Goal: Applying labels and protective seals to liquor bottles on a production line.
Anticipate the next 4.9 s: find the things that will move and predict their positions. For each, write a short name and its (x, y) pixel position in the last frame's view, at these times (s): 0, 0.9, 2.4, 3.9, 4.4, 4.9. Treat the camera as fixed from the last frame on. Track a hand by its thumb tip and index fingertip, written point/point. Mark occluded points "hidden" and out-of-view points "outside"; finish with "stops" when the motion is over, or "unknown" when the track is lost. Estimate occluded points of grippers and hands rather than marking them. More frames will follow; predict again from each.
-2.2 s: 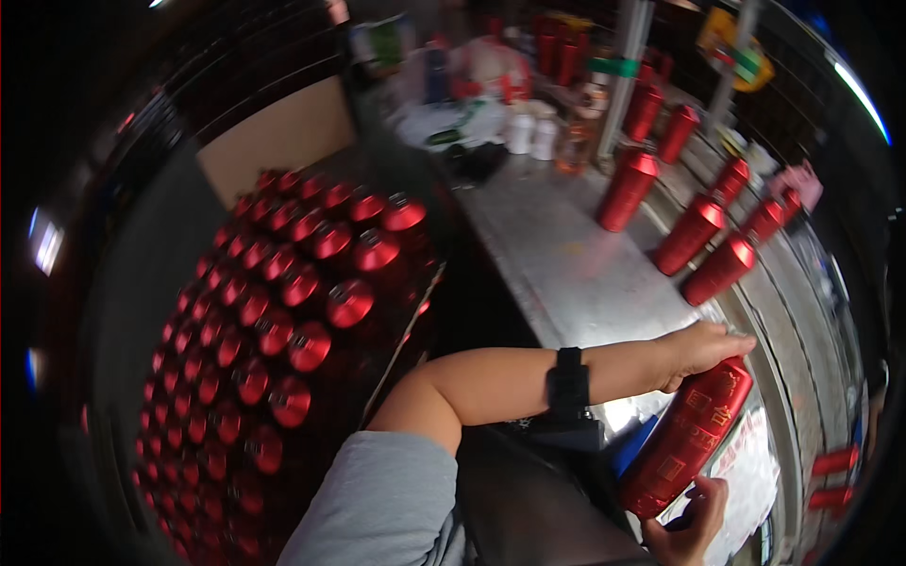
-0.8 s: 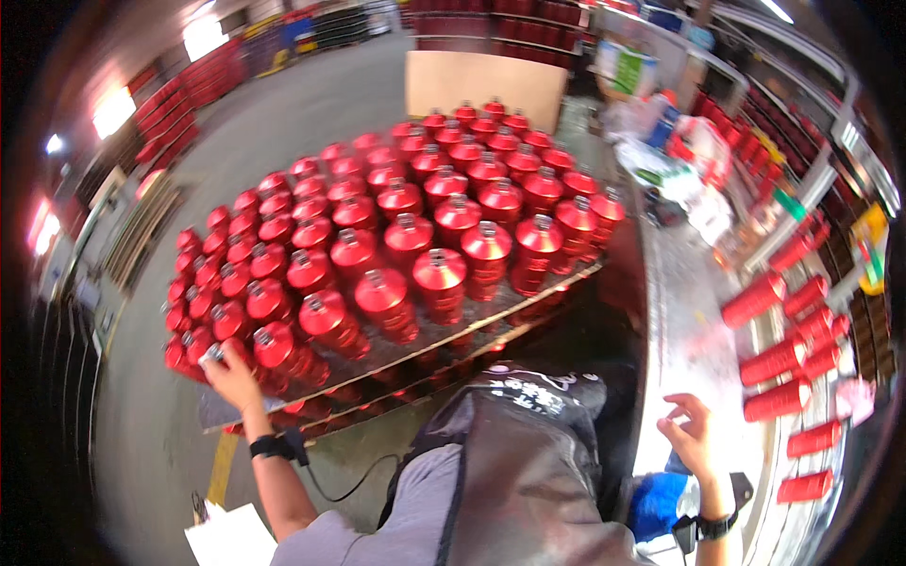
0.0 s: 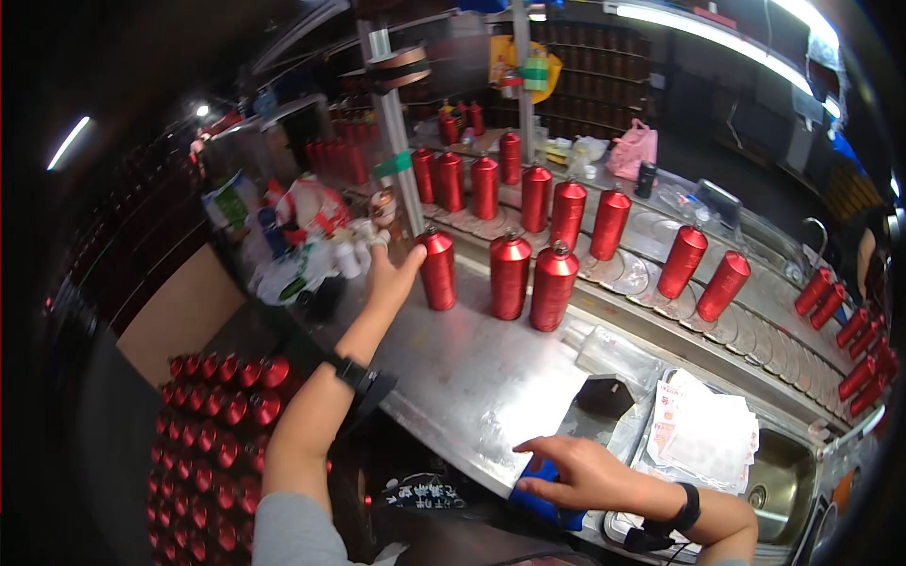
red metallic liquor bottle: (437, 270) (432, 349) (463, 320) (470, 324) (470, 321) (470, 309)
blue squeegee card: hidden hidden (545, 387) outside (613, 483) (657, 385)
white decal backing sheet: (706, 424) (706, 424) (663, 413) outside hidden hidden
left hand: (413, 252)/(382, 236) (450, 274)/(466, 302) (461, 327)/(482, 303) (470, 304)/(485, 302) stops
right hand: (519, 488)/(517, 453) (443, 421)/(458, 366) (558, 364)/(568, 369) outside (645, 446)/(658, 453) (657, 363)/(672, 355)

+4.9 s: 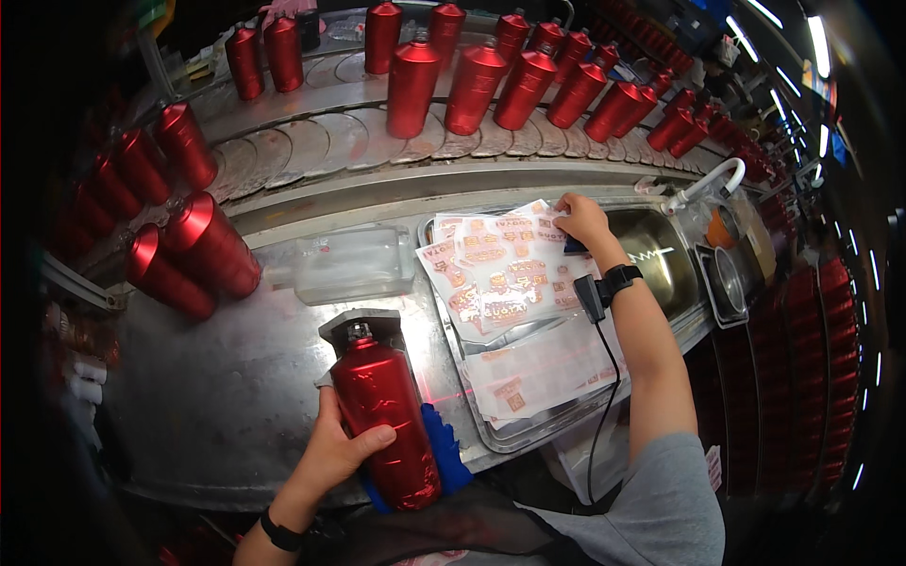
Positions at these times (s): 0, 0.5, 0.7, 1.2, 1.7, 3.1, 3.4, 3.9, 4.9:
red metallic liquor bottle: (385, 419) (383, 419) (384, 419) (384, 421) (386, 417) (373, 413) (372, 409) stops
blue squeegee card: (575, 245) (600, 241) (635, 288) (646, 302) (465, 417) hidden hidden hidden hidden
large gold lettering decal: (545, 226) (577, 220) (616, 269) (626, 284) (389, 454) (371, 401) stops
left hand: (393, 428)/(361, 377) (388, 429)/(353, 370) (387, 426)/(353, 368) (393, 420)/(353, 367) (355, 421)/(337, 363) unknown
right hand: (557, 224)/(561, 205) (588, 211)/(592, 212) (621, 266)/(627, 267) (638, 269)/(642, 267) (419, 432)/(419, 419) (364, 373)/(399, 338) (364, 355)/(394, 331) (368, 364)/(389, 332) (364, 364)/(388, 332)

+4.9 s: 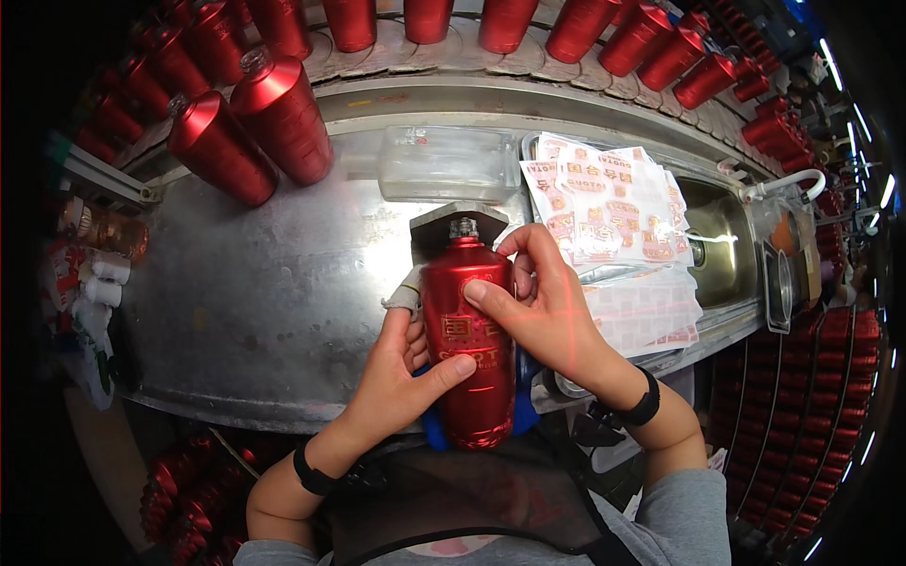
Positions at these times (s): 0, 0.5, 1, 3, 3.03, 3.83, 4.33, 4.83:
left hand: (471, 361)/(430, 278) (469, 349)/(429, 269) (474, 275)/(456, 237) (464, 282)/(448, 239) (463, 282)/(447, 240) (442, 293)/(429, 254) (437, 310)/(428, 265) (438, 302)/(431, 264)
right hand: (474, 291)/(504, 260) (496, 279)/(507, 257) (481, 299)/(505, 253) (480, 292)/(500, 256) (476, 296)/(499, 257) (507, 295)/(508, 254) (490, 309)/(500, 263) (482, 307)/(501, 261)

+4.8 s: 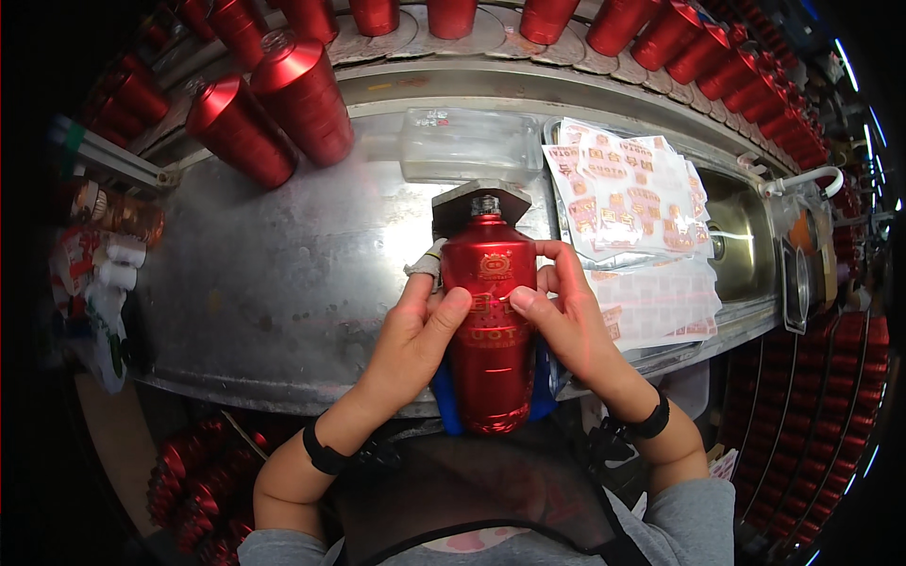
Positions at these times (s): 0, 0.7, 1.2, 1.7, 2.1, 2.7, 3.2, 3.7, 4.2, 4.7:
blue squeegee card: hidden hidden hidden hidden hidden hidden (573, 302) (542, 280) (513, 312) (526, 378)
left hand: (462, 291)/(454, 253) (488, 293)/(468, 249) (510, 300)/(461, 238) (483, 343)/(444, 268) (465, 335)/(448, 275) (469, 329)/(456, 274) (493, 346)/(453, 265) (497, 343)/(459, 269) (474, 329)/(441, 258) (501, 260)/(476, 220)
right hand: (506, 298)/(525, 251) (521, 285)/(525, 249) (520, 291)/(524, 255) (517, 335)/(526, 279) (519, 330)/(522, 281) (527, 321)/(524, 277) (564, 297)/(578, 245) (529, 293)/(539, 261) (523, 329)/(509, 308) (524, 390)/(515, 374)

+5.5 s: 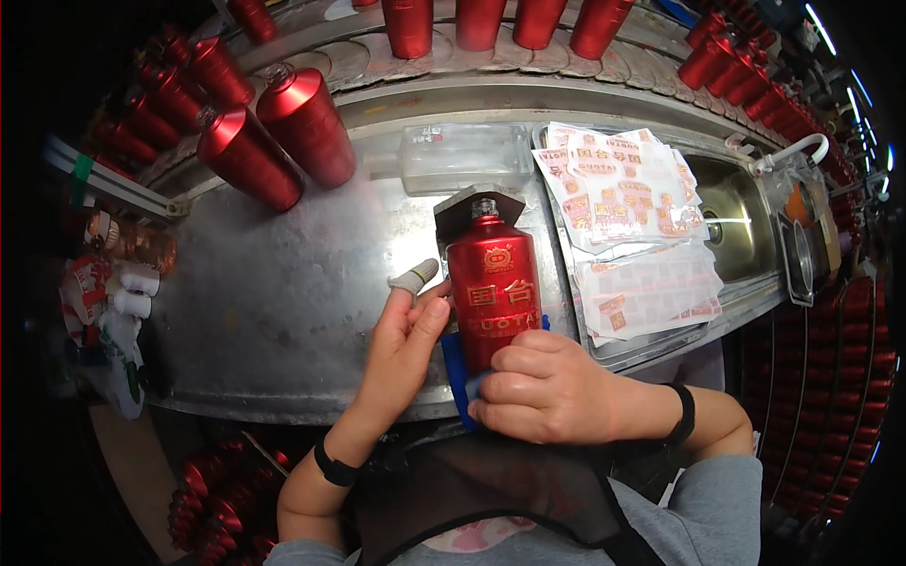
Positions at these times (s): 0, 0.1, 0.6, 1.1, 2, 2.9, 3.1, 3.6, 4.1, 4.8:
blue squeegee card: (478, 389) (492, 350) (566, 304) (552, 309) (456, 390) (571, 304) (547, 307) (565, 303) (566, 300) (579, 317)
large gold lettering decal: (500, 294) (494, 288) (495, 291) (482, 289) (514, 285) (508, 286) (508, 287) (496, 288) stops
left hand: (439, 297)/(432, 263) (459, 305)/(441, 254) (485, 313)/(447, 256) (479, 315)/(442, 258) (450, 321)/(444, 277) (497, 335)/(484, 286) (486, 336)/(476, 284) (479, 350)/(454, 283) (494, 353)/(485, 299) (511, 373)/(496, 335)
right hand: (494, 415)/(482, 409) (510, 369)/(500, 357) (557, 282)/(574, 277) (545, 292)/(563, 279) (483, 406)/(460, 405) (561, 289)/(576, 277) (539, 292)/(555, 280) (555, 287)/(571, 280) (556, 282)/(572, 281) (575, 296)/(589, 291)

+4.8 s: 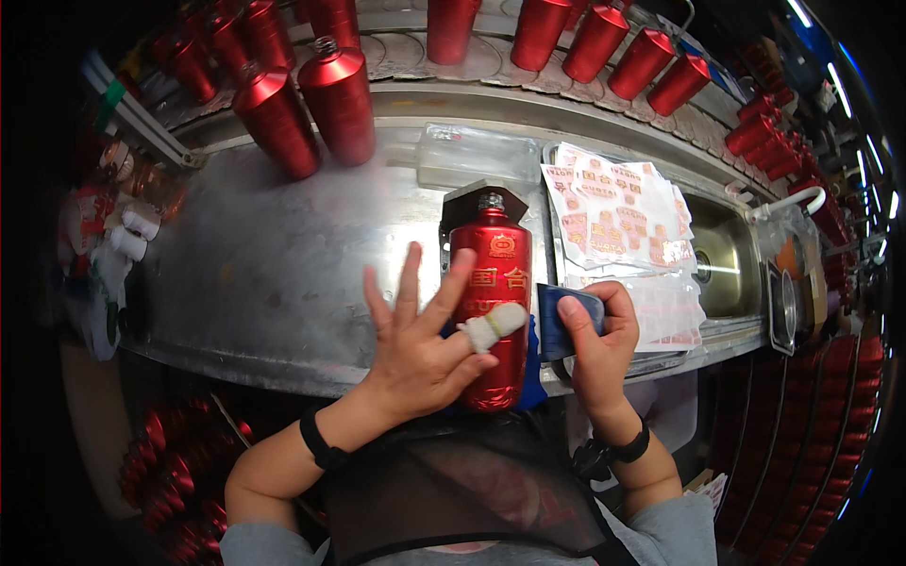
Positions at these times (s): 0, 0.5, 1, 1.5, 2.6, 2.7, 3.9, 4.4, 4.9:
blue squeegee card: (568, 320) (549, 313) (629, 333) (636, 334) (584, 377) (577, 376) hidden hidden hidden
small square seal decal: hidden hidden (604, 325) (610, 315) (518, 361) (501, 367) (495, 354) stops
left hand: (497, 362)/(488, 327) (474, 338)/(476, 291) (441, 318)/(442, 266) (421, 306)/(418, 255) (441, 328)/(430, 264) (444, 336)/(430, 264) unknown
right hand: (567, 299)/(580, 298) (545, 301)/(560, 300) (620, 316)/(623, 307) (627, 301)/(634, 282) (562, 360)/(567, 345) (545, 363)/(552, 346) (508, 367)/(529, 342) (498, 357)/(534, 342) (502, 353)/(536, 342)

